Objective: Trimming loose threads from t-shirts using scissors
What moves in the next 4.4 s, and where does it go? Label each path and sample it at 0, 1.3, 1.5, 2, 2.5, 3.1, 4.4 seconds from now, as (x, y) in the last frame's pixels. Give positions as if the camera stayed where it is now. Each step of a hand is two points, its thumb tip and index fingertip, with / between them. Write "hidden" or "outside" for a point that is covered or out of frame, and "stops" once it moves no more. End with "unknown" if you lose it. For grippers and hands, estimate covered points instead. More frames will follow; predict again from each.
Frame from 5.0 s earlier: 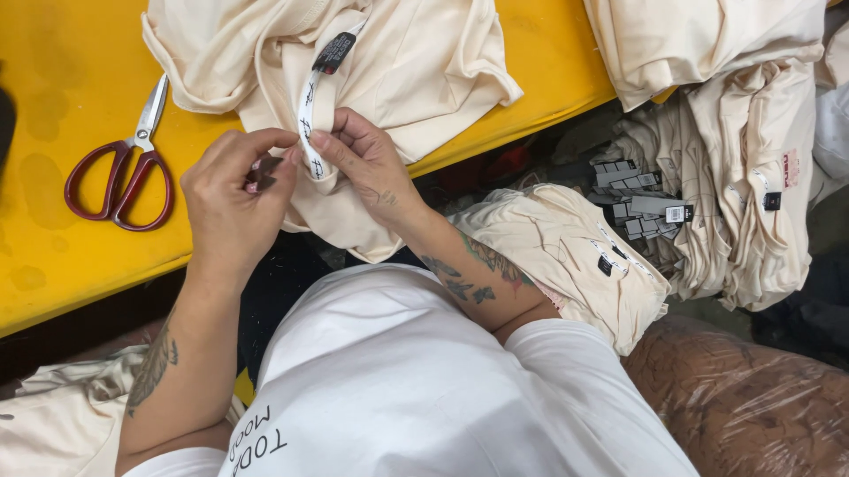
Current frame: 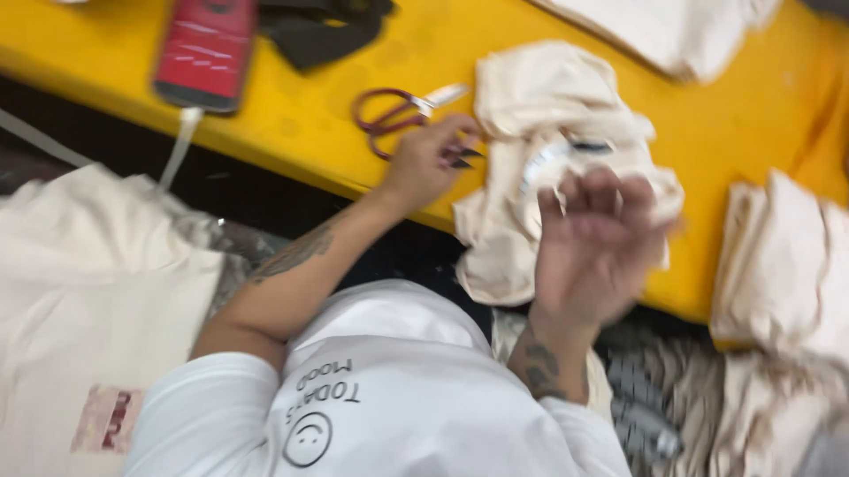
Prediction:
cream t-shirt with white printed neck tape: (557, 139) (566, 178) (567, 177) (564, 174) (562, 174) (562, 175) (570, 161)
small black-bladed thread snips: (459, 156) (509, 188) (520, 190) (525, 194) (530, 196) (531, 195) (507, 199)
left hand: (467, 147)/(481, 135) (523, 196)/(525, 182) (522, 203)/(537, 177) (524, 200)/(535, 185) (529, 205)/(544, 182) (531, 203)/(542, 183) (532, 186)/(529, 188)
right hand: (668, 231)/(626, 200) (544, 195)/(537, 186) (546, 196)/(539, 188) (544, 197)/(537, 190) (544, 198)/(534, 190) (544, 198)/(535, 191) (545, 200)/(536, 197)

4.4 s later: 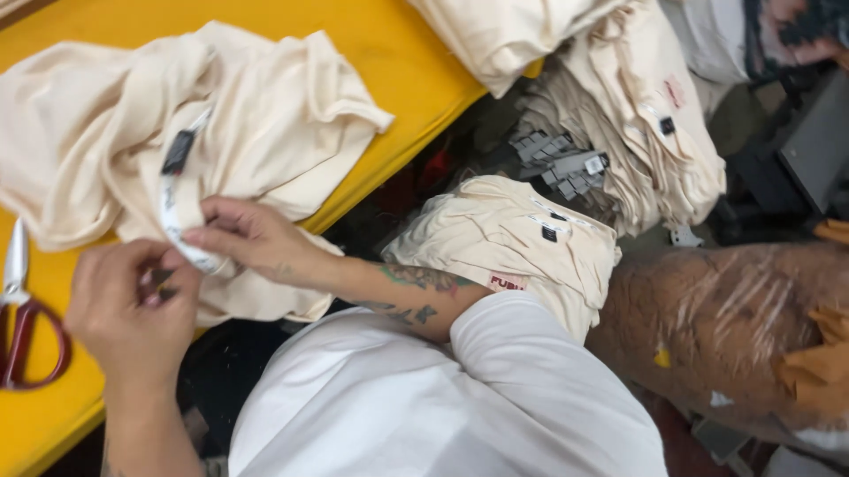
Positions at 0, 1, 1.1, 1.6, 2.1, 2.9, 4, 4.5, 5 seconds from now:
cream t-shirt with white printed neck tape: (186, 152) (220, 163) (218, 162) (210, 157) (196, 161) (177, 170) (132, 212) stops
small black-bladed thread snips: (157, 285) (97, 320) (97, 308) (148, 291) (168, 255) (121, 275) outside outside outside
left hand: (162, 243)/(160, 249) (151, 278)/(149, 279) (136, 283)/(140, 267) (160, 272)/(169, 254) (187, 263)/(157, 231) (163, 282)/(112, 253) outside outside outside
right hand: (189, 236)/(186, 238) (187, 244)/(209, 252) (188, 239)/(207, 252) (191, 236)/(196, 247) (207, 209)/(200, 214) (204, 220)/(193, 205) (166, 257)/(181, 269) (162, 258)/(182, 271) (157, 258)/(191, 274)

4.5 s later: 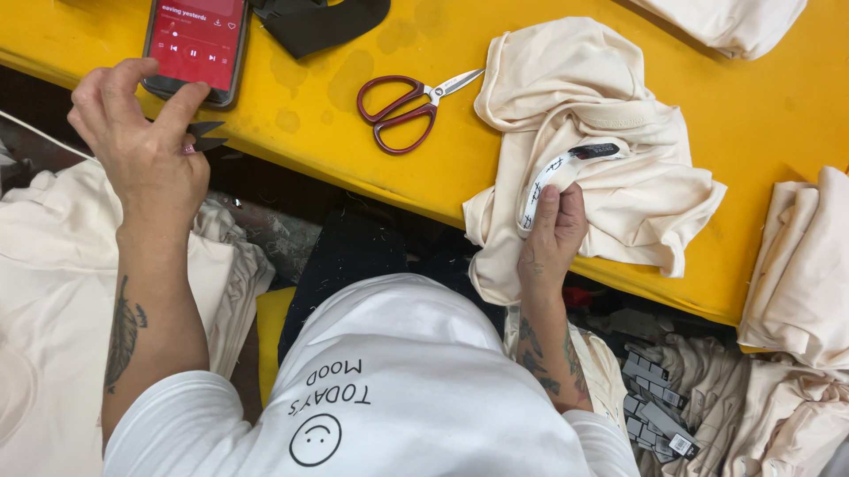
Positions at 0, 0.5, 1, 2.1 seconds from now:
small black-bladed thread snips: (198, 138) (197, 133) (432, 190) (525, 186)
left hand: (167, 140)/(202, 81) (168, 134)/(201, 77) (424, 177)/(466, 157) (530, 209)/(542, 178)
right hand: (554, 187)/(541, 201) (556, 185)/(549, 212) (565, 188)/(558, 177) (569, 188)/(556, 179)

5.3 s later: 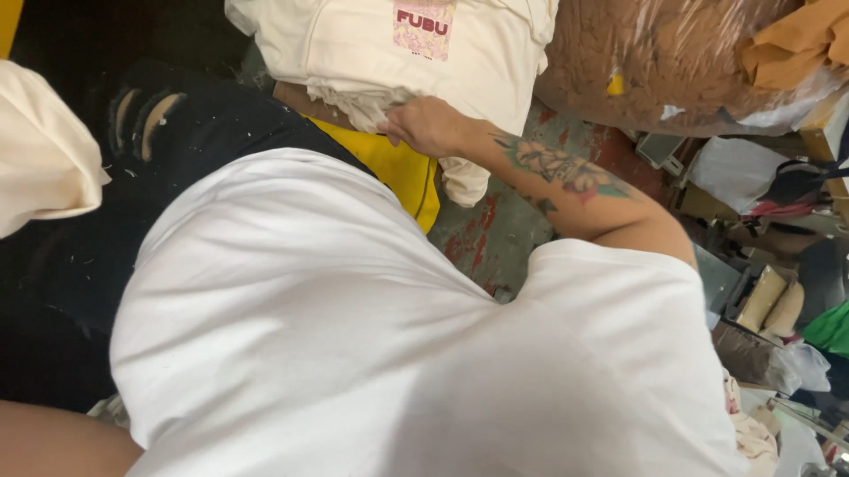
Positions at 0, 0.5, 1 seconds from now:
right hand: (383, 122)/(403, 146) (230, 4)/(293, 104) outside

